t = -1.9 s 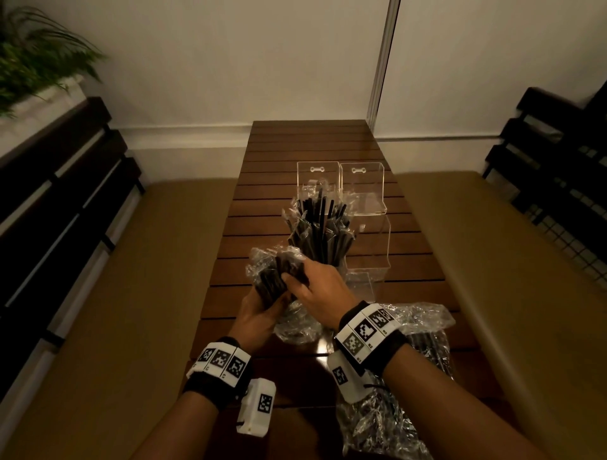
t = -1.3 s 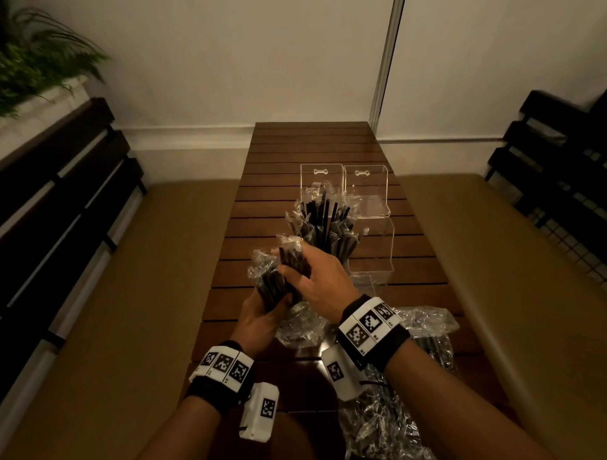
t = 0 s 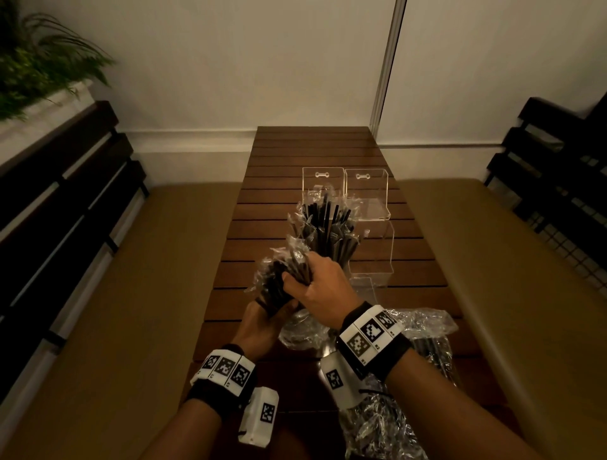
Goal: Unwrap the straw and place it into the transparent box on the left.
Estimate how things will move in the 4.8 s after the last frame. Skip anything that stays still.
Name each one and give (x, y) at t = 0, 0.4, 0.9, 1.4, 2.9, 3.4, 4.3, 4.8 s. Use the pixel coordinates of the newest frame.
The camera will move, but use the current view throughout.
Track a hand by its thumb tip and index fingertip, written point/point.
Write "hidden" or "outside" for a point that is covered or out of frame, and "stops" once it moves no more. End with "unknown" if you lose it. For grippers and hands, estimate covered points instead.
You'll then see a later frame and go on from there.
bunch of wrapped black straws: (298, 267) (306, 265) (345, 206) (415, 106) (325, 197) (321, 211) (319, 236) hidden
left hand: (299, 300)/(300, 284) (296, 299)/(298, 287) (295, 300)/(298, 301) (294, 302)/(301, 299) (293, 307)/(297, 299) (293, 306)/(297, 301) (292, 307)/(298, 309) (293, 305)/(298, 306)
right hand: (282, 274)/(288, 275) (292, 255)/(286, 260) (338, 160)/(332, 164) (425, 48)/(423, 49) (308, 178)/(351, 126) (319, 190)/(317, 179) (299, 187)/(297, 169) (317, 223)/(306, 220)

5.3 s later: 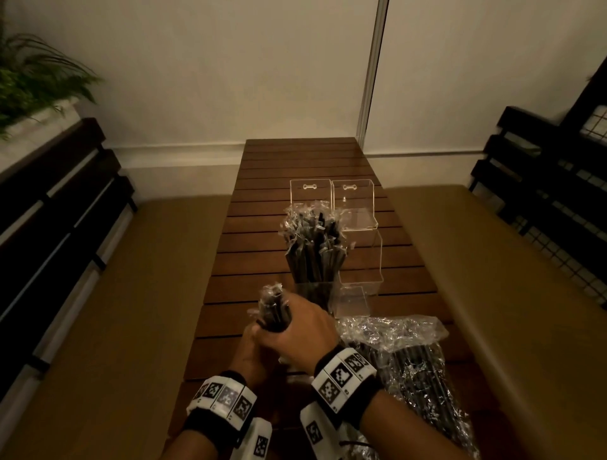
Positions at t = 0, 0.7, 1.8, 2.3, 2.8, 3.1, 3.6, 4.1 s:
bunch of wrapped black straws: (274, 315) (288, 308) (398, 243) (316, 303) (293, 290) (314, 267) (329, 260) (319, 271)
narrow clear plastic bag: (285, 344) (271, 346) (271, 375) (273, 386) (272, 415) (275, 391) (272, 383) (284, 366)
left hand: (283, 348)/(282, 319) (305, 337)/(294, 307) (262, 350)/(248, 320) (270, 360)/(258, 326) (269, 390)/(262, 341) (268, 358)/(264, 328) (257, 354)/(272, 333) (240, 295)/(255, 285)
right hand: (251, 330)/(265, 307) (271, 306)/(273, 297) (387, 213)/(381, 226) (301, 306)/(303, 310) (274, 289)/(273, 296) (291, 256)/(293, 266) (301, 248)/(303, 259) (294, 267)/(293, 268)

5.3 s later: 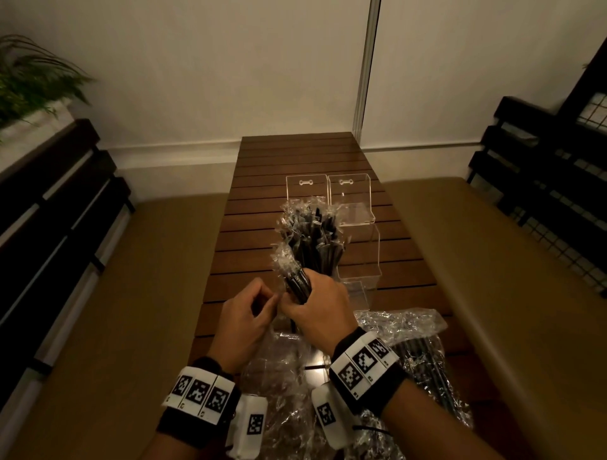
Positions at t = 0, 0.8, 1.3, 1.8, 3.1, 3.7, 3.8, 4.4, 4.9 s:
bunch of wrapped black straws: (301, 288) (375, 239) (387, 222) (376, 219) (329, 219) (323, 246) (323, 246) hidden hidden
left hand: (280, 295)/(275, 308) (243, 288)/(244, 292) (288, 270)/(291, 269) (297, 276)/(306, 270) (297, 276)/(304, 267) (296, 278)/(306, 268) (295, 279)/(307, 266) (305, 281)/(302, 263) (328, 252)/(295, 200)
right hand: (278, 293)/(291, 296) (359, 212)/(360, 213) (386, 189)/(387, 188) (374, 182)/(373, 187) (309, 192)/(310, 202) (307, 236)/(313, 239) (305, 239)/(318, 233) (302, 215)/(298, 202) (307, 208)/(308, 197)

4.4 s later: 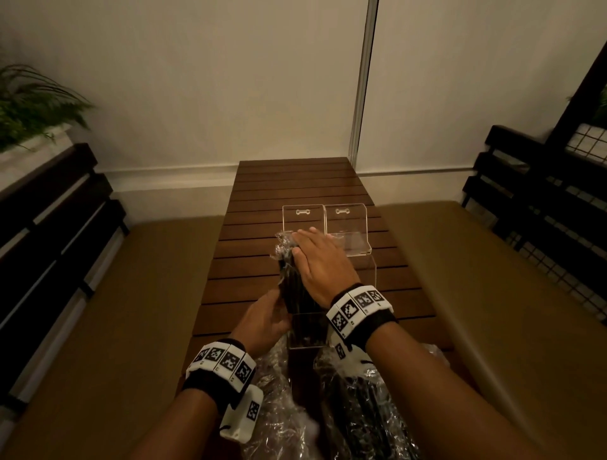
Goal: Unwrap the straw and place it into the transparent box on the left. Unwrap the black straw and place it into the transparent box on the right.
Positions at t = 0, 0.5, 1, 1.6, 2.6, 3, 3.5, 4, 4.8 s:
wide plastic bag of black straws: (372, 410) (372, 410) (372, 410) (372, 410) (372, 410) (372, 410) (372, 410) (384, 427) (381, 420)
left hand: (300, 317)/(297, 297) (324, 287)/(289, 232) (318, 282)/(293, 232) (313, 298)/(283, 247) (290, 285)/(284, 248) (303, 258)/(300, 222) (315, 301)/(324, 282) (392, 402)/(389, 398) (392, 383)/(395, 385)
right hand: (296, 248)/(293, 234) (302, 241)/(303, 229) (303, 234)/(303, 214) (286, 259)/(283, 235) (290, 257)/(289, 240) (354, 236)/(346, 223) (440, 357)/(433, 350) (402, 391)/(406, 389) (385, 394)/(383, 384)

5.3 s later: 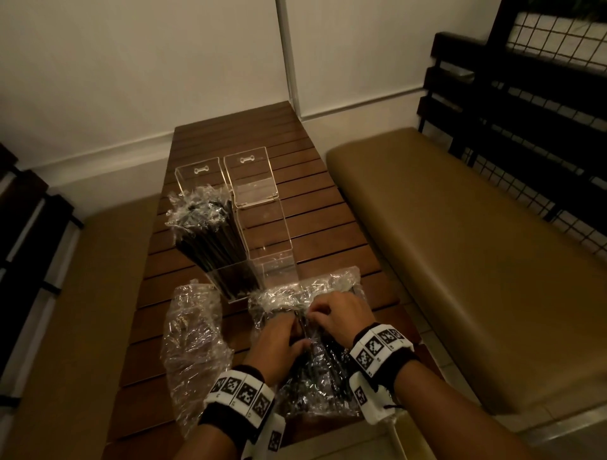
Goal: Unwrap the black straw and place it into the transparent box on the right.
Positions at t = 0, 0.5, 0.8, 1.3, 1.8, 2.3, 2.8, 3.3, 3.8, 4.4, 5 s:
wide plastic bag of black straws: (314, 346) (330, 348) (329, 347) (327, 316) (330, 289) (331, 285) (324, 284) (332, 285) (326, 293) (328, 276) (332, 283)
left hand: (311, 337)/(306, 327) (313, 354)/(309, 348) (287, 327)/(265, 312) (325, 312)/(307, 280) (316, 329)/(299, 295) (304, 327)/(305, 306) (309, 328)/(298, 299) (280, 272)/(298, 267) (285, 280)/(297, 282) (301, 329)/(300, 333) (298, 316)/(297, 324)
right hand: (308, 312)/(308, 313) (323, 240)/(325, 230) (373, 289)/(385, 286) (316, 302)/(344, 261) (310, 341)/(352, 278) (318, 335)/(337, 280) (306, 320)/(312, 300) (319, 339)/(316, 327) (313, 339)/(324, 313) (305, 332)/(313, 306) (314, 332)/(324, 303)

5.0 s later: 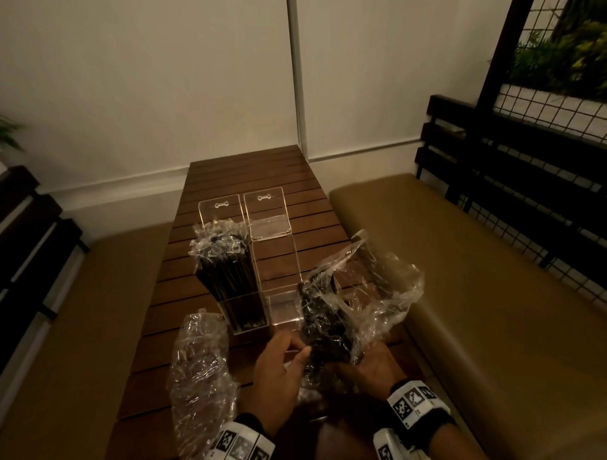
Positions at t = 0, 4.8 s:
wide plastic bag of black straws: (340, 318) (320, 329)
left hand: (308, 349)/(309, 356) (314, 357)/(299, 305)

